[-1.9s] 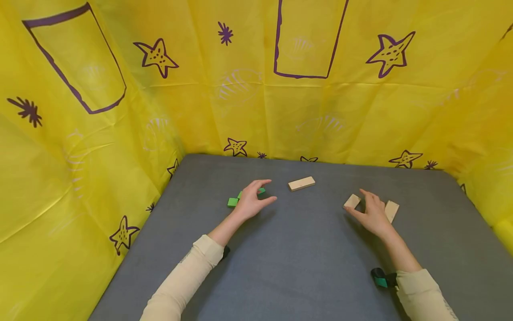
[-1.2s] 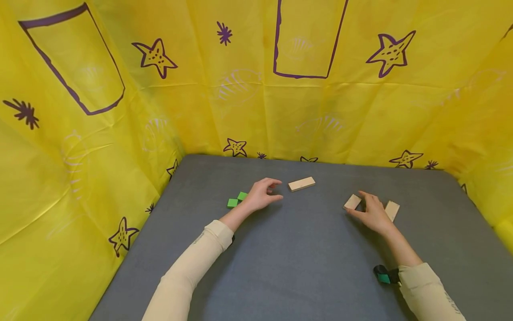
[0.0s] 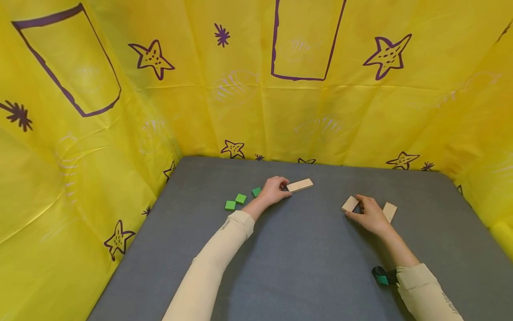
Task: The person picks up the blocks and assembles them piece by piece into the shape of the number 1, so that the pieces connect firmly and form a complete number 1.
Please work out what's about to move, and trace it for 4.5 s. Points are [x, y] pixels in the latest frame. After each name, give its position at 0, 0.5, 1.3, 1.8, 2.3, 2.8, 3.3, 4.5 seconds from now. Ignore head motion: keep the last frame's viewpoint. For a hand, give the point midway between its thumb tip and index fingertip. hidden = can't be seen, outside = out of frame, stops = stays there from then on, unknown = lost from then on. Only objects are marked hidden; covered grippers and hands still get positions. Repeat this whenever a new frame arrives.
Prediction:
long wooden block: [300, 185] [300, 186] [299, 186] [299, 188] [297, 195] [298, 206] [300, 217] [298, 249]
left hand: [288, 189] [290, 189] [289, 189] [288, 191] [286, 198] [285, 208] [287, 219] [283, 251]

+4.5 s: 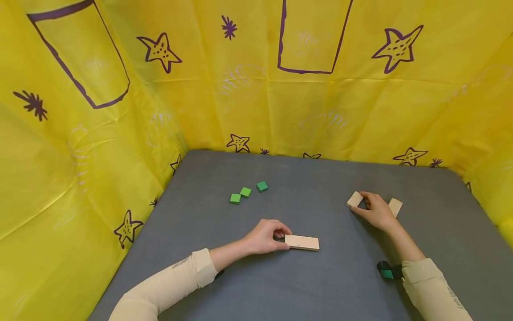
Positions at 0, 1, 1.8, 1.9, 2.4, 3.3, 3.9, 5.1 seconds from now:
long wooden block: [302, 243] [304, 253] stops
short wooden block: [355, 200] [355, 199] [355, 200] [355, 200] [353, 202] [341, 208] [327, 217] [309, 231]
left hand: [288, 244] [289, 255] stops
right hand: [356, 201] [356, 201] [356, 202] [356, 202] [354, 204] [343, 210] [328, 219] [310, 234]

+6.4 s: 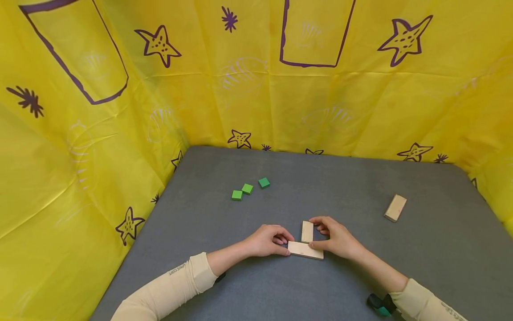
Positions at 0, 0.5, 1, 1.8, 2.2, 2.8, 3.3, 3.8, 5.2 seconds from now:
right hand: [307, 235] [308, 236] [309, 234] [322, 228] [334, 224] [352, 217] [369, 211] [386, 207] [402, 208]

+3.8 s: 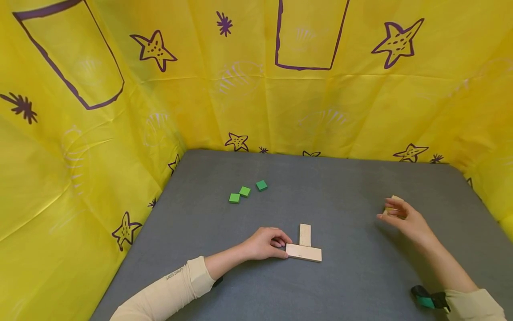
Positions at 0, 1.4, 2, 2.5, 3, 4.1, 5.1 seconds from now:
medium wooden block: [392, 209] [393, 207] [392, 207] [393, 207] [393, 207] [376, 202] [353, 200]
right hand: [383, 208] [399, 209] [396, 210] [396, 210] [396, 211] [380, 205] [355, 202]

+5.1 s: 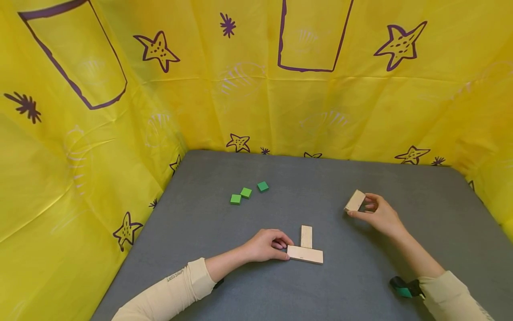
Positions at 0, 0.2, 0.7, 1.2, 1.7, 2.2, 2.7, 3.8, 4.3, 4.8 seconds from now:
medium wooden block: [355, 202] [350, 201] [337, 201] [325, 203] [315, 207] [311, 209] [309, 211] [307, 212] [306, 212] [301, 217]
right hand: [357, 203] [353, 202] [339, 203] [327, 206] [316, 209] [312, 212] [310, 213] [308, 214] [308, 213] [307, 206]

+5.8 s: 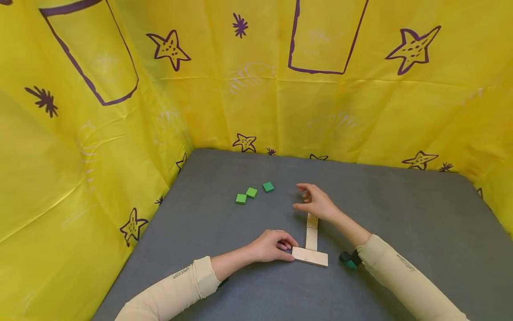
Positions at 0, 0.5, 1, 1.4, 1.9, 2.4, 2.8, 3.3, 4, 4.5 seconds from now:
right hand: [294, 197] [286, 193] [279, 191] [275, 190] [268, 188] [266, 187] [265, 188] [265, 188] [267, 188] [272, 189]

